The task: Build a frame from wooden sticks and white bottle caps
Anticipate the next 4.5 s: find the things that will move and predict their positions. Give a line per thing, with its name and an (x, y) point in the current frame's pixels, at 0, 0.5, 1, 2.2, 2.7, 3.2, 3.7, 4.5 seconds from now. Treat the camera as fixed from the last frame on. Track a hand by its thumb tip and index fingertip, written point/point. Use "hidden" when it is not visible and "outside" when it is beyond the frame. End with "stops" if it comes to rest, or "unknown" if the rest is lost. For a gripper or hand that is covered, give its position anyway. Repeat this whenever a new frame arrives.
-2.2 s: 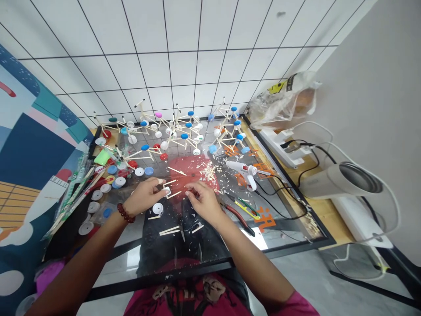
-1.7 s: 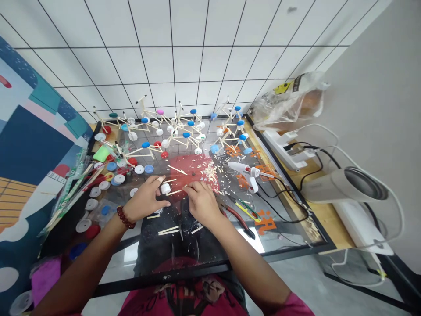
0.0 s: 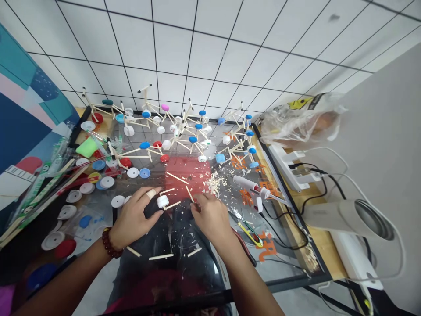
white bottle cap wheel with wooden stick fork: (162, 202) (159, 209) hidden (136, 218) (130, 234) (164, 231) stops
long wooden stick: (177, 178) (177, 178) (177, 178) (177, 178) (176, 177) (193, 168) stops
medium wooden stick: (189, 194) (206, 201) stops
medium wooden stick: (160, 256) (160, 256) (160, 256) (160, 256) (160, 256) (160, 256) (160, 258) (194, 227)
left hand: (160, 207)/(162, 188) (154, 212)/(157, 200) unknown
right hand: (195, 203)/(194, 203) (204, 218)/(199, 215) (182, 226)/(174, 207) (179, 277)/(179, 228) (167, 220)/(167, 198) (200, 242)/(206, 247) (177, 261)/(174, 264) (196, 248)/(192, 244)

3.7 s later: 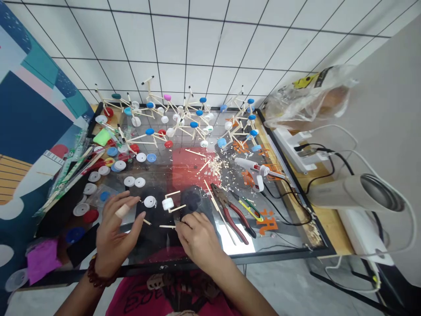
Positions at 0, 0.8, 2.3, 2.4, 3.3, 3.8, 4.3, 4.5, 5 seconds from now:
short wooden stick: (147, 221) (147, 225) (183, 197) (183, 197) (183, 198) (193, 187) stops
medium wooden stick: (167, 226) (197, 202) (200, 203) (200, 203) (198, 200) (197, 198) (186, 198) stops
left hand: (143, 213)/(143, 201) (137, 227)/(144, 226) unknown
right hand: (181, 228)/(179, 231) (198, 218)/(195, 215) (214, 214)/(210, 213) (209, 212)/(207, 210) (196, 202)/(181, 197) (205, 200)/(202, 197) (193, 203)/(193, 207) (196, 204)/(192, 201) (193, 209)/(188, 205)

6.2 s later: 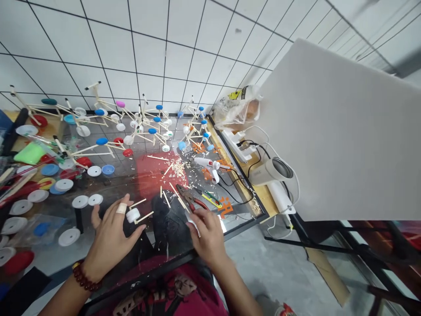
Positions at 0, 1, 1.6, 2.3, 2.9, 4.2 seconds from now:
short wooden stick: (191, 226) (163, 218) (148, 232) (151, 207) stops
left hand: (141, 221)/(130, 195) (148, 250)/(153, 241) (134, 237)/(138, 231) (138, 224)/(132, 200) (141, 222)/(134, 198) (140, 221)/(134, 198)
right hand: (192, 224)/(189, 216) (171, 223)/(168, 226) (160, 233)/(155, 235) (160, 210)/(155, 208) (157, 205)/(152, 204) (155, 205)/(153, 207)

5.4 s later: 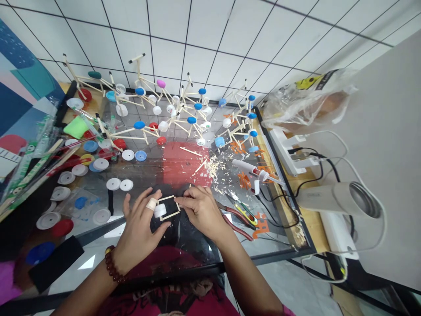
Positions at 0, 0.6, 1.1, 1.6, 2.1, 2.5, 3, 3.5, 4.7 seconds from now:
white bottle cap wheel with wooden stick fork: (160, 211) (160, 210) (160, 210) (158, 228) (160, 230) (164, 226) (159, 224) (161, 223) (161, 211)
left hand: (165, 217)/(163, 193) (165, 217)/(163, 193) (165, 217)/(162, 192) (164, 231)/(160, 205) (166, 230)/(167, 207) (154, 228)/(156, 211) (149, 223)/(150, 215) (164, 233)/(160, 213) (160, 217)/(158, 199)
right hand: (183, 203)/(172, 200) (182, 205)/(177, 201) (191, 204)/(178, 204) (186, 221)/(181, 199) (163, 250)/(163, 227) (169, 235)/(168, 224) (170, 234)/(171, 229) (173, 228)/(172, 220) (227, 223)/(228, 219)

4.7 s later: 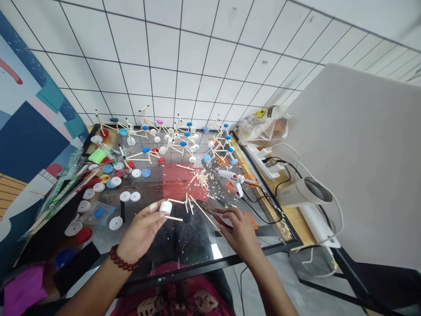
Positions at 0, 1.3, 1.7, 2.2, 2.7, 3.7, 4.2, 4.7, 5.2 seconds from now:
white bottle cap wheel with wooden stick fork: (166, 208) (160, 203) (160, 204) (161, 205) (160, 205) (177, 180) (158, 193) (153, 192) (152, 194)
red-handled pliers: (218, 215) (192, 212) (188, 214) (187, 214) (185, 215) (190, 202) (177, 206) (170, 200) (170, 200)
left hand: (165, 212)/(163, 201) (164, 204)/(162, 195) (165, 206)/(162, 196) (166, 207)/(165, 196) (166, 206)/(164, 195) (209, 223)/(200, 201) (197, 220)/(189, 215) (185, 208)/(182, 211) (187, 204)/(187, 205)
right hand: (220, 221)/(221, 218) (191, 229)/(188, 219) (187, 232)/(185, 222) (186, 229)/(188, 230) (185, 229)/(191, 232) (185, 214)/(180, 212) (180, 222)/(180, 221) unknown

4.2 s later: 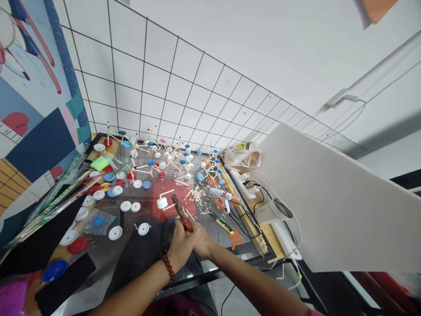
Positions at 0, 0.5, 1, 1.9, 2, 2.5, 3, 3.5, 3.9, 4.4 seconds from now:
white bottle cap wheel with wooden stick fork: (162, 203) (157, 202) (156, 204) (157, 177) (156, 177) (149, 181) (141, 186) (133, 192) (132, 189) (172, 209)
red-handled pliers: (182, 215) (175, 209) (175, 210) (174, 187) (172, 187) (183, 187) (198, 206) (210, 207) (211, 209) (202, 207)
left hand: (198, 229)/(191, 225) (186, 219)/(184, 221) (189, 215)/(187, 217) (191, 199)/(188, 196) (190, 198)/(187, 195) (185, 197)/(180, 190) (120, 193)/(125, 188) (124, 195)/(127, 189) (127, 194)/(134, 193) (169, 208)/(172, 201)

